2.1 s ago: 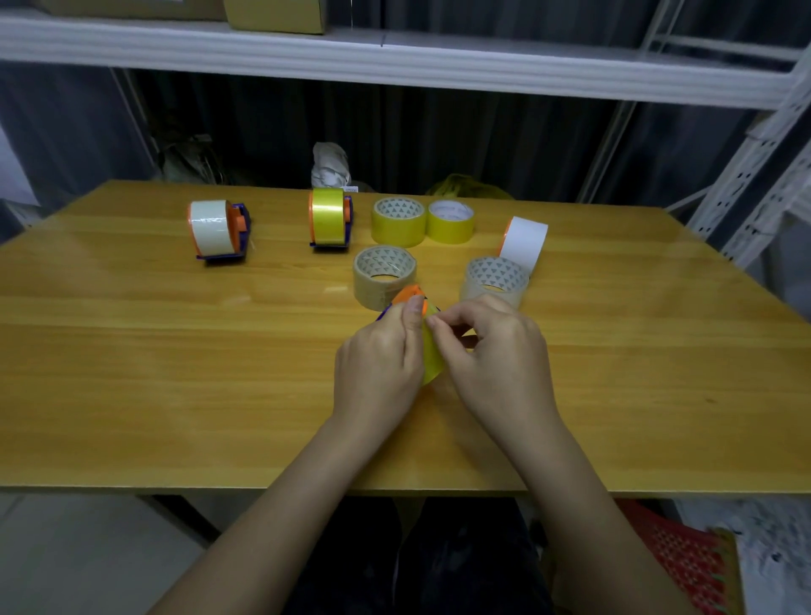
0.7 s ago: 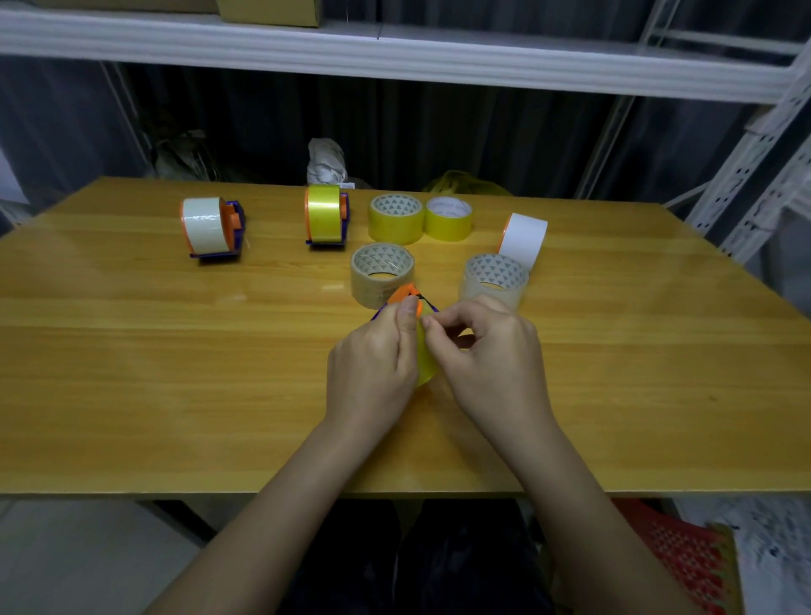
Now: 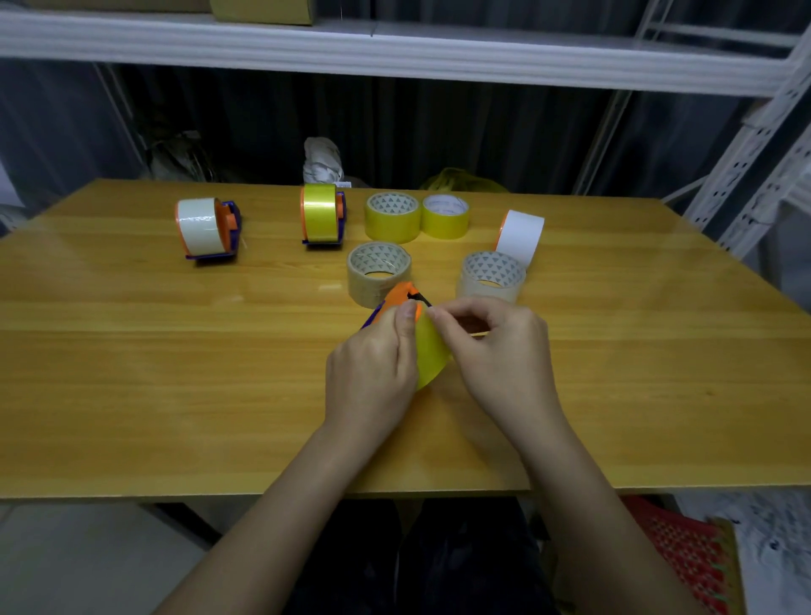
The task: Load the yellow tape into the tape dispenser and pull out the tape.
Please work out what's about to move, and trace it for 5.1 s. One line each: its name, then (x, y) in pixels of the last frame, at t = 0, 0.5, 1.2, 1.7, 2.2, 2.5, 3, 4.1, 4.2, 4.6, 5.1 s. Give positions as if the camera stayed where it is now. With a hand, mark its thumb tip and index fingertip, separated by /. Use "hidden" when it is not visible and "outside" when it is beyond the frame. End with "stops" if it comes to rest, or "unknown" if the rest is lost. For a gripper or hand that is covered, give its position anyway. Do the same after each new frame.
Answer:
left hand: (410, 303)/(412, 320) (416, 302)/(414, 321) (413, 299)/(420, 320) (405, 301)/(415, 341) (410, 310)/(406, 336) (397, 305)/(406, 336) (422, 312)/(406, 336) (400, 303)/(428, 327) (401, 303)/(423, 329) (418, 308)/(432, 345) (412, 309)/(406, 357)
right hand: (433, 306)/(428, 315) (426, 316)/(426, 332) (422, 310)/(418, 315) (430, 307)/(431, 317) (433, 307)/(422, 306) (417, 312)/(416, 308) (432, 308)/(430, 319) (416, 308)/(413, 312) (418, 310)/(416, 315) (438, 308)/(433, 319) (445, 300)/(442, 310)

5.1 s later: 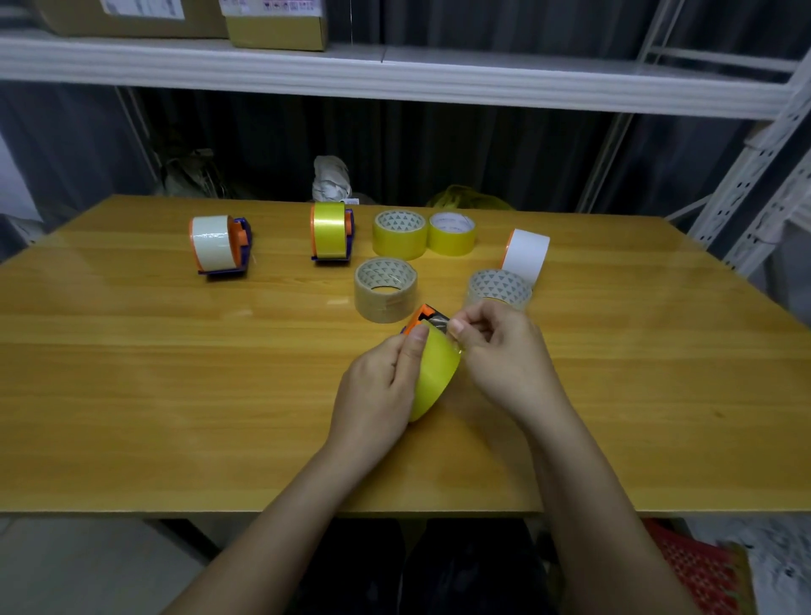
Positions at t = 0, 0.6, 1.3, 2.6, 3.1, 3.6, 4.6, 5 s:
blue and orange tape dispenser with yellow tape roll: (423, 363) (423, 363) (423, 363) (400, 358) (406, 361) (410, 362) stops
left hand: (421, 328)/(414, 376) (414, 320)/(411, 373) (416, 322)/(411, 370) (381, 287)/(385, 308) (437, 343)/(403, 296) (449, 357)/(407, 299) (455, 355)/(414, 304) (443, 353)/(414, 298)
right hand: (452, 319)/(450, 329) (445, 321)/(443, 315) (437, 326)/(447, 307) (439, 308)/(439, 326) (432, 312)/(432, 318) (456, 308)/(453, 314) (470, 317)/(471, 329) (477, 322)/(477, 332)

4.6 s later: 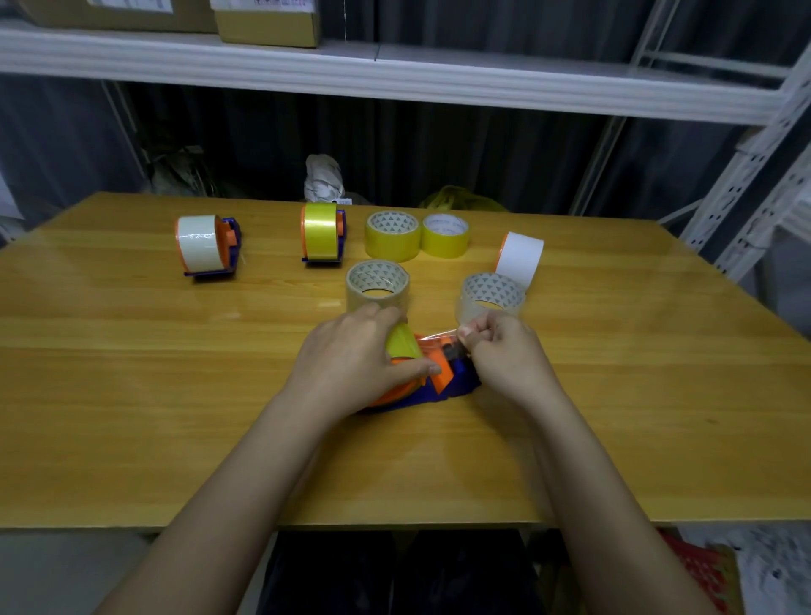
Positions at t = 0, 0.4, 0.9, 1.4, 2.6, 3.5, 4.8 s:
left hand: (448, 362)/(406, 309) (436, 360)/(406, 303) (412, 342)/(388, 296) (419, 326)/(405, 317) (418, 321)/(398, 321) (416, 320)/(401, 318) (410, 317)/(397, 312)
right hand: (463, 322)/(464, 335) (470, 328)/(471, 338) (468, 322)/(465, 336) (464, 325)/(461, 334) (472, 322)/(470, 329) (478, 318)/(462, 330) (400, 371)/(408, 357)

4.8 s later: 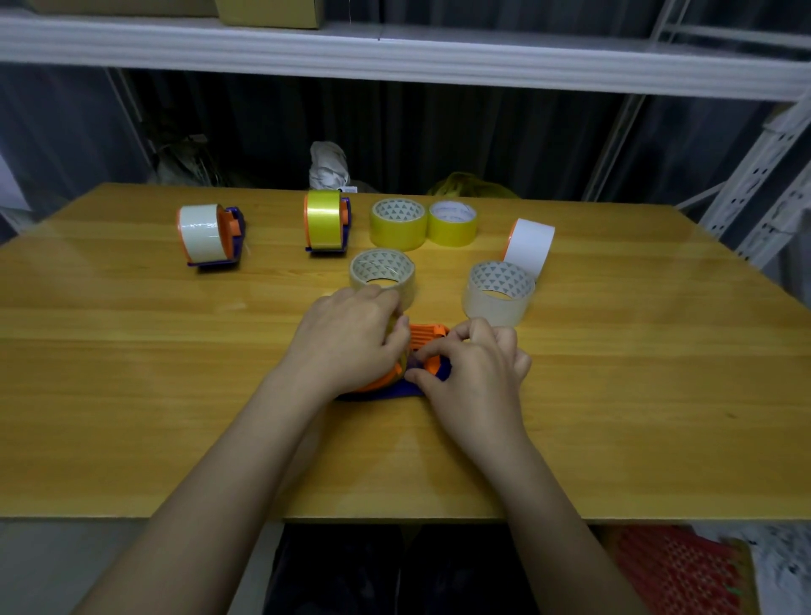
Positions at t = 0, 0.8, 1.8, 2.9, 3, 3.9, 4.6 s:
left hand: (413, 307)/(401, 303) (416, 309)/(400, 312) (420, 310)/(405, 311) (417, 308)/(406, 311) (415, 305)/(406, 308) (414, 309)/(407, 302) (389, 301)/(406, 297)
right hand: (404, 362)/(412, 349) (433, 328)/(440, 329) (480, 308)/(464, 286) (467, 307)/(475, 322) (469, 315)/(476, 335) (476, 324)/(487, 342) (488, 332)/(499, 342)

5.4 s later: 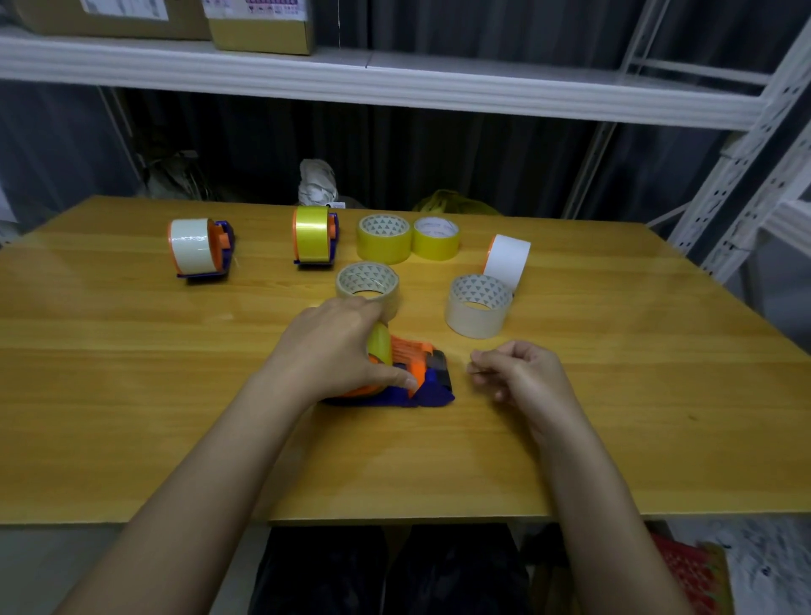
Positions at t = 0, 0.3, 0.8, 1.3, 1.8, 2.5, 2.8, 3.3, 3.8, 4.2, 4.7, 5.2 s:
blue and orange tape dispenser with yellow tape roll: (387, 365) (388, 365) (388, 349) (391, 349) (391, 347) (392, 342) (396, 340) stops
left hand: (423, 382)/(388, 314) (425, 386)/(387, 315) (419, 371)/(372, 319) (418, 371)/(371, 321) (420, 370)/(373, 316) (419, 365)/(370, 312) (422, 361)/(373, 311) (425, 365)/(377, 311) (425, 367)/(389, 306) (424, 367)/(387, 309) (424, 356)/(380, 303) (425, 358)/(382, 304)
right hand: (469, 353)/(478, 360) (469, 360)/(479, 364) (465, 359)/(477, 362) (471, 349)/(478, 349) (469, 349)/(482, 351) (470, 336)/(484, 337) (470, 344)/(485, 342) (468, 339)/(484, 338) (474, 332)/(489, 332) (474, 318)/(487, 320) (472, 298)/(477, 313) (468, 294)/(475, 309)

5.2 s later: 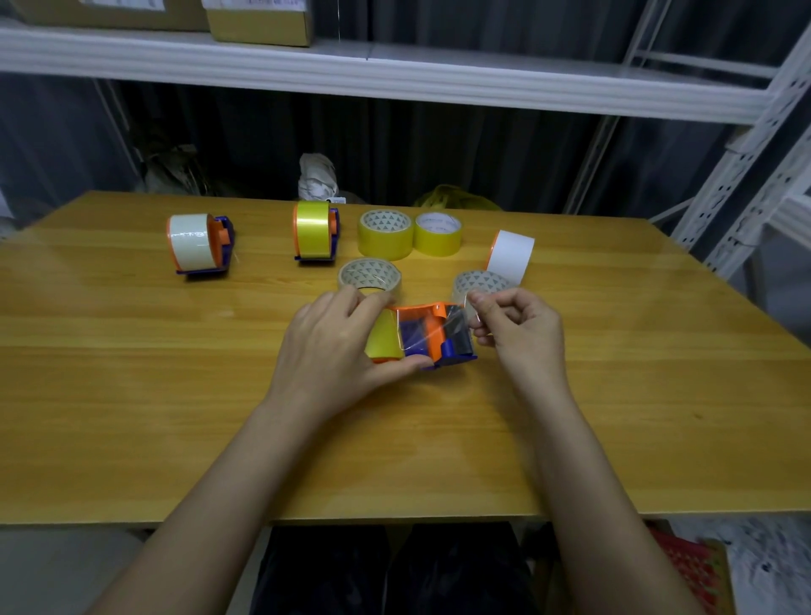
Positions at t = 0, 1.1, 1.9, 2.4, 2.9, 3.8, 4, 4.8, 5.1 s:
blue and orange tape dispenser with yellow tape roll: (403, 335) (401, 329) (397, 326) (393, 327) (386, 321) (381, 316) (379, 311) (383, 318) (384, 322)
left hand: (430, 356)/(386, 301) (418, 333)/(381, 298) (421, 337)/(378, 285) (415, 359)/(368, 285) (406, 352)/(359, 292) (388, 345)/(362, 284) (418, 328)/(388, 242) (422, 283)/(418, 234) (424, 286)/(424, 237)
right hand: (473, 291)/(479, 306) (474, 287)/(482, 299) (482, 305)/(483, 316) (465, 301)/(457, 310) (455, 291)/(458, 307) (471, 273)/(455, 285) (460, 258)/(453, 269) (446, 269)/(433, 248) (453, 273)/(434, 245)

